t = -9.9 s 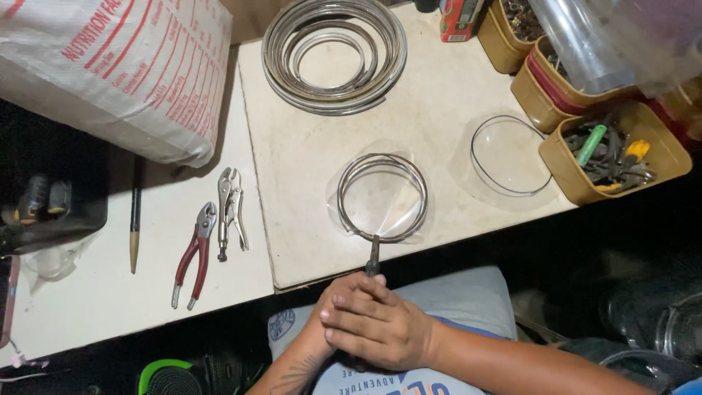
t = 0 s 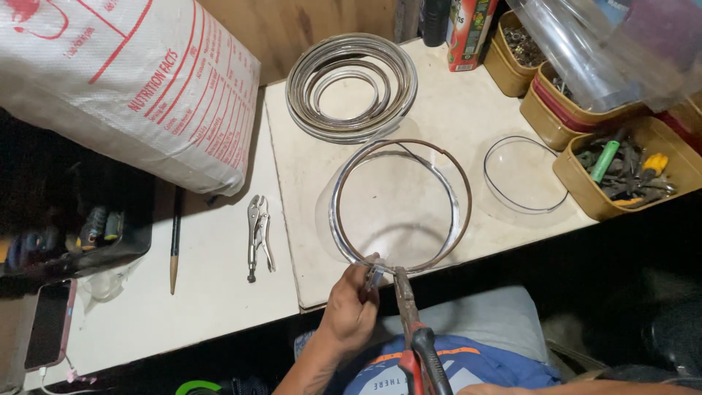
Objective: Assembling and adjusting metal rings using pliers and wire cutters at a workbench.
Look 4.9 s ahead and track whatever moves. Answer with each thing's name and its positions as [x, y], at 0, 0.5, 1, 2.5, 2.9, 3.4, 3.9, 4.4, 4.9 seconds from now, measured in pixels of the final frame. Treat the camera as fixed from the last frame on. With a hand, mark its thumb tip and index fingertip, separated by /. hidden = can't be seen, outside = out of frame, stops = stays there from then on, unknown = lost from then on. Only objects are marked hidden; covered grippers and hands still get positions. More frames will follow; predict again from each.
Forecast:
coiled metal ring with clear plastic: [400, 206] [403, 208] [405, 203] [400, 209] [390, 207] [415, 201] stops
black and red handled pliers: hidden hidden [418, 325] [391, 278] [379, 306] [388, 298] [388, 300] [389, 300] [396, 303]
dark red slip-joint pliers: [370, 280] [374, 279] [375, 272] [317, 257] stops
left hand: [368, 291]/[375, 255] [367, 297]/[382, 267] [366, 292]/[379, 260] [394, 289]/[386, 307] [383, 300]/[377, 309] [388, 303]/[394, 309] [394, 317]/[401, 300] [395, 326]/[406, 306] [393, 333]/[414, 302]

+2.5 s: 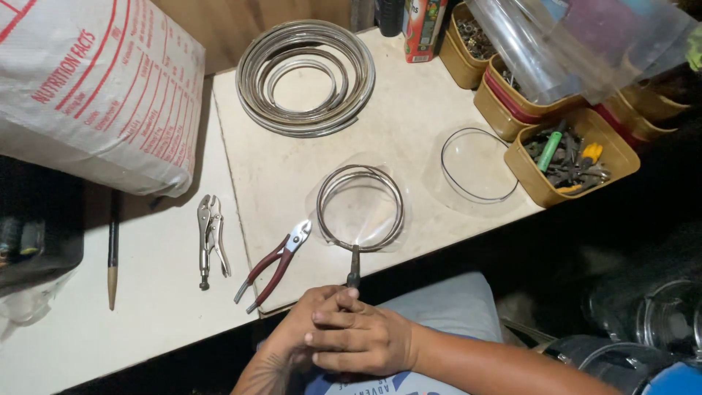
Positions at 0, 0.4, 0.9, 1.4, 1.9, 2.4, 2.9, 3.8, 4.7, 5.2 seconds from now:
coiled metal ring with clear plastic: [360, 207] [350, 204] [375, 198] [375, 203] [377, 203] [376, 203] [380, 201] [381, 200] [379, 203] [376, 187]
black and red handled pliers: [353, 279] [342, 308] [351, 299] [351, 301] [353, 301] [359, 303] [367, 299] stops
left hand: [356, 290]/[349, 308] [346, 301]/[340, 311] [350, 304]/[357, 310] [358, 319]/[364, 299] [359, 326]/[369, 305] [356, 335]/[378, 301] [377, 337]/[384, 295] [371, 341]/[386, 289] [386, 318]/[391, 306] [380, 330]/[384, 313]
right hand: [334, 363]/[316, 359] [400, 265]/[401, 255] [384, 242]/[389, 237] [381, 236]/[385, 239] [382, 233]/[386, 239] [383, 229]/[386, 238] [386, 226]/[392, 238] [387, 224]/[389, 239] [384, 228]/[384, 240] [393, 246]/[390, 246]

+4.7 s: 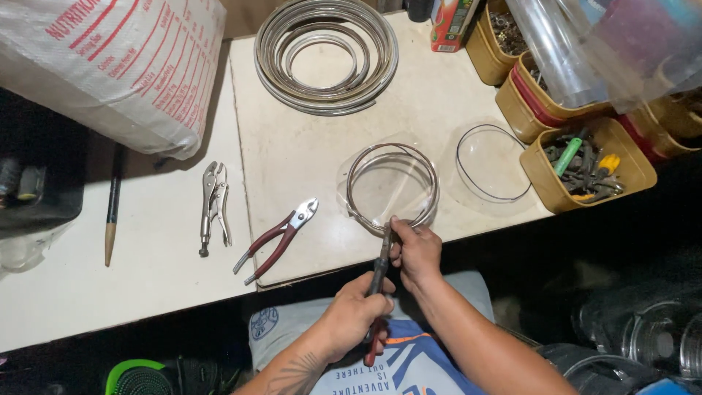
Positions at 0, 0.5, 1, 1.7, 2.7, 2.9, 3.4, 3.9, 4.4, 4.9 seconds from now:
coiled metal ring with clear plastic: [392, 190] [391, 173] [419, 169] [431, 172] [397, 198] [397, 199] [399, 198] [400, 201] [397, 201] [388, 197]
black and red handled pliers: [377, 285] [374, 283] [380, 296] [385, 300] [372, 302] [373, 302] [373, 301] [377, 302] [381, 274] [374, 298]
left hand: [388, 305]/[393, 294] [382, 316]/[386, 300] [383, 341]/[396, 301] [382, 351]/[396, 285] [375, 322]/[392, 301] [380, 319]/[389, 305] [379, 315]/[383, 305] [390, 304]/[374, 297] [383, 308]/[372, 304] [385, 290]/[374, 293]
right hand: [393, 217]/[391, 229] [400, 236]/[397, 235] [412, 230]/[411, 238] [420, 232]/[419, 229] [400, 235]/[400, 254] [399, 235]/[399, 255] [400, 235]/[399, 256] [395, 239]/[397, 269] [358, 388]/[352, 342] [425, 253]/[437, 234]

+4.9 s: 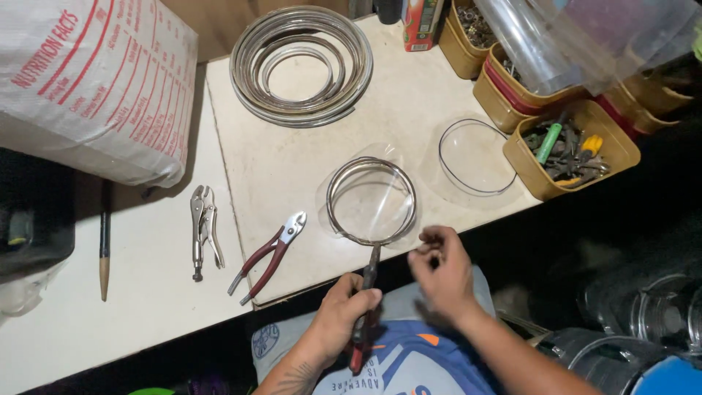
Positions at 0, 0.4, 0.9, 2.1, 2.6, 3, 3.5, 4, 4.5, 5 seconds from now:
black and red handled pliers: [366, 303] [358, 300] [332, 301] [353, 299] [361, 294] [360, 293] [362, 293] stops
left hand: [376, 295]/[366, 298] [371, 300]/[360, 297] [347, 320]/[344, 309] [353, 334]/[366, 326] [369, 327]/[377, 299] [359, 335]/[377, 291] [369, 318]/[382, 286] [375, 308]/[385, 292] [380, 311]/[382, 299] [379, 295]/[361, 295]
right hand: [414, 253]/[425, 232] [402, 206]/[406, 232] [401, 218]/[405, 226] [387, 230]/[416, 225] [386, 228]/[415, 223] [386, 227]/[414, 221] [387, 227]/[415, 222] [386, 228]/[414, 222] [386, 229]/[414, 222] [388, 318]/[398, 286]

